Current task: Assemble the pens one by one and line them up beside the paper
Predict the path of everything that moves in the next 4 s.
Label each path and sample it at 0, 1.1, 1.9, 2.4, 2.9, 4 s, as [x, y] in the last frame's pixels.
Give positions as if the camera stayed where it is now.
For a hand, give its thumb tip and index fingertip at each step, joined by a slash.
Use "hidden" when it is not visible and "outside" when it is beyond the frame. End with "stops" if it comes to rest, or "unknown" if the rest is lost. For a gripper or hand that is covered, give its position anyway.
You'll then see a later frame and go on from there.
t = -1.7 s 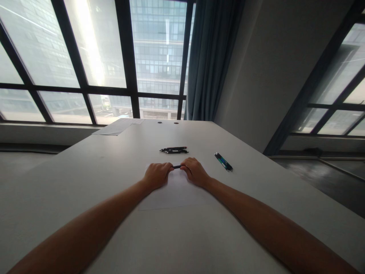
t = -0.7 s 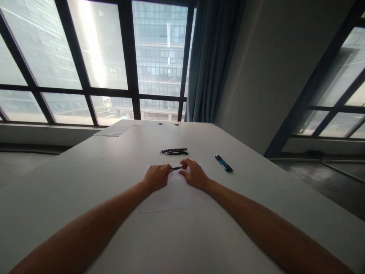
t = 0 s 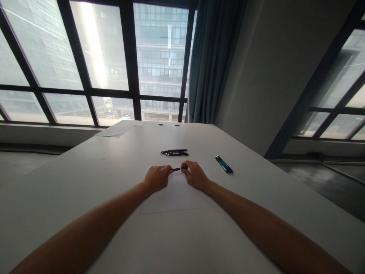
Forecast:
small silver pen tip cone: hidden [184, 164] [184, 165] [184, 164] [195, 160] [195, 161]
right hand: [183, 170]/[181, 169] [185, 167]/[183, 165] [185, 167]/[183, 166] [186, 166]/[183, 165] [198, 161]/[193, 160] [181, 171]/[180, 172]

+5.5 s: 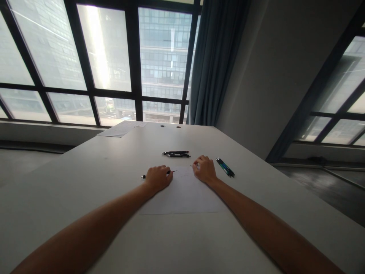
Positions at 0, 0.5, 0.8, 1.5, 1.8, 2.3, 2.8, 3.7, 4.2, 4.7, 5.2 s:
white pen with black grip: [168, 173] [169, 172] [168, 171] [166, 169] [166, 169] [165, 165] [168, 169] [170, 171] [168, 161] [169, 163] [173, 166]
thin ink refill: [175, 171] [177, 172] [181, 168] [185, 164] [186, 166] [186, 166] [186, 166] [186, 166] [185, 162] [184, 163] [183, 164]
left hand: [172, 172]/[168, 174] [175, 171]/[171, 173] [174, 170]/[170, 172] [171, 169]/[167, 171] [172, 169]/[168, 171] [164, 172]/[174, 160] [162, 171]/[173, 169] [170, 173]/[175, 171] [167, 163]/[170, 162] [167, 164]/[170, 163] [165, 171]/[177, 164]
right hand: [195, 164]/[194, 165] [180, 171]/[178, 173] [190, 166]/[188, 168] [193, 165]/[193, 166] [194, 167]/[193, 168] [193, 167]/[192, 166] [192, 168]/[191, 168] [192, 167]/[192, 169] [193, 164]/[191, 165] [192, 164]/[190, 165] [191, 164]/[187, 166]

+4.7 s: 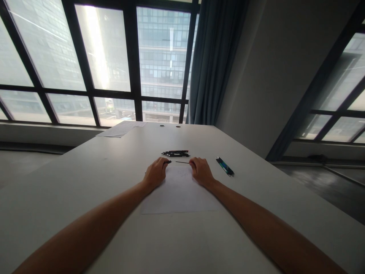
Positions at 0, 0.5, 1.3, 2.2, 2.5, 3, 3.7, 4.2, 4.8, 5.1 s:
white pen with black grip: [168, 162] [172, 165] [177, 167] [173, 166] [173, 167] [175, 168] stops
small silver pen tip cone: hidden hidden hidden hidden hidden hidden hidden [195, 163] [183, 167] [183, 167]
left hand: [166, 164]/[169, 162] [164, 171]/[176, 164] [168, 171]/[178, 166] [167, 171]/[174, 166] [168, 171]/[175, 167] stops
right hand: [191, 163]/[190, 165] [190, 163]/[186, 165] [187, 164]/[184, 159] [187, 165]/[185, 166] [185, 166]/[183, 167] [183, 167]/[182, 168] [194, 161]/[190, 160] [197, 163]/[194, 163] [185, 167]/[184, 168] [185, 168]/[183, 169]

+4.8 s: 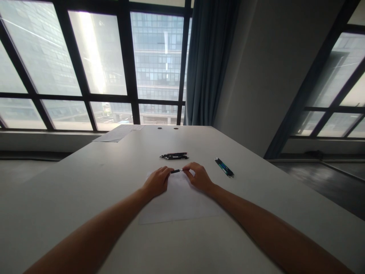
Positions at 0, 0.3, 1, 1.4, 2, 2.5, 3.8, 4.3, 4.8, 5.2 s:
white pen with black grip: [174, 171] [175, 172] [177, 172] [176, 173] [176, 172] [177, 172] [188, 165] [188, 167] [190, 168] [193, 172]
right hand: [185, 170]/[183, 171] [184, 171]/[182, 172] [183, 168]/[184, 172] [184, 171]/[183, 175] [183, 171]/[183, 173] [183, 171]/[183, 174] [191, 160]/[188, 160] [188, 162]/[187, 162] [190, 162]/[186, 155] [186, 167]/[183, 166]

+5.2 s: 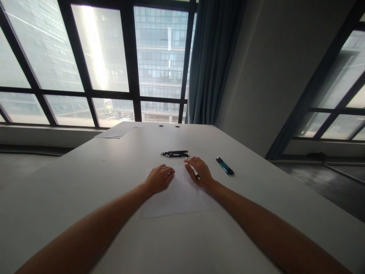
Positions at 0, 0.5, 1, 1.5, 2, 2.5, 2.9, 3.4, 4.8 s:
white pen with black grip: [193, 170] [187, 174] [189, 175] [200, 166] [201, 167] [200, 166] [200, 166] [183, 167] [225, 152]
left hand: [173, 173]/[174, 175] [173, 174]/[174, 175] [173, 174]/[174, 175] [173, 173]/[174, 175] [173, 174]/[174, 175] [173, 174]/[174, 175] [173, 174]/[174, 175] [179, 179]/[182, 170] [171, 171]/[173, 170]
right hand: [186, 165]/[184, 163] [176, 182]/[187, 175] [177, 179]/[188, 177] [191, 159]/[188, 163] [187, 173]/[189, 172] [189, 173]/[191, 174] [189, 173]/[192, 174] [186, 166]/[185, 156] [222, 152]/[223, 148]

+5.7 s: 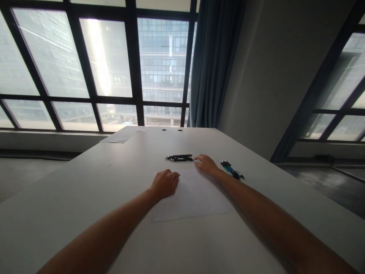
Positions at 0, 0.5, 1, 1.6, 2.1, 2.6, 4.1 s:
black pen: [180, 158] [182, 161] [180, 166] [181, 168] [180, 172] [183, 170] [186, 170]
left hand: [177, 178]/[179, 177] [178, 178]/[180, 178] [178, 171]/[177, 169] stops
right hand: [196, 163]/[194, 160] [194, 164]/[192, 164] [190, 169]/[188, 168] [193, 172]/[191, 170] [192, 172]/[188, 163] [192, 168]/[190, 167] [192, 171]/[191, 170]

